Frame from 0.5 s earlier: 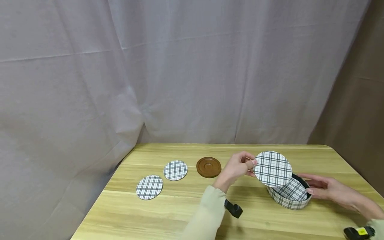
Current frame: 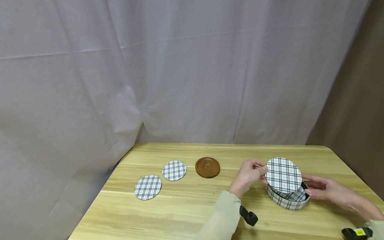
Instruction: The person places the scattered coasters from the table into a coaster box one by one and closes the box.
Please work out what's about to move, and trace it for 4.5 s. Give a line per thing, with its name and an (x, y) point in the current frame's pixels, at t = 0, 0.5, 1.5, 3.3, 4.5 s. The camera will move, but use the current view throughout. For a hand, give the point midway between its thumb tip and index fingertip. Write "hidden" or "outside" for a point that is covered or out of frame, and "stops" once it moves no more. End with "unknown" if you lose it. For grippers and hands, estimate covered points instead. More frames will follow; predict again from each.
round white plaid coaster: (283, 175) (287, 183) (286, 187) stops
left hand: (273, 167) (277, 174) (244, 168) (190, 165) unknown

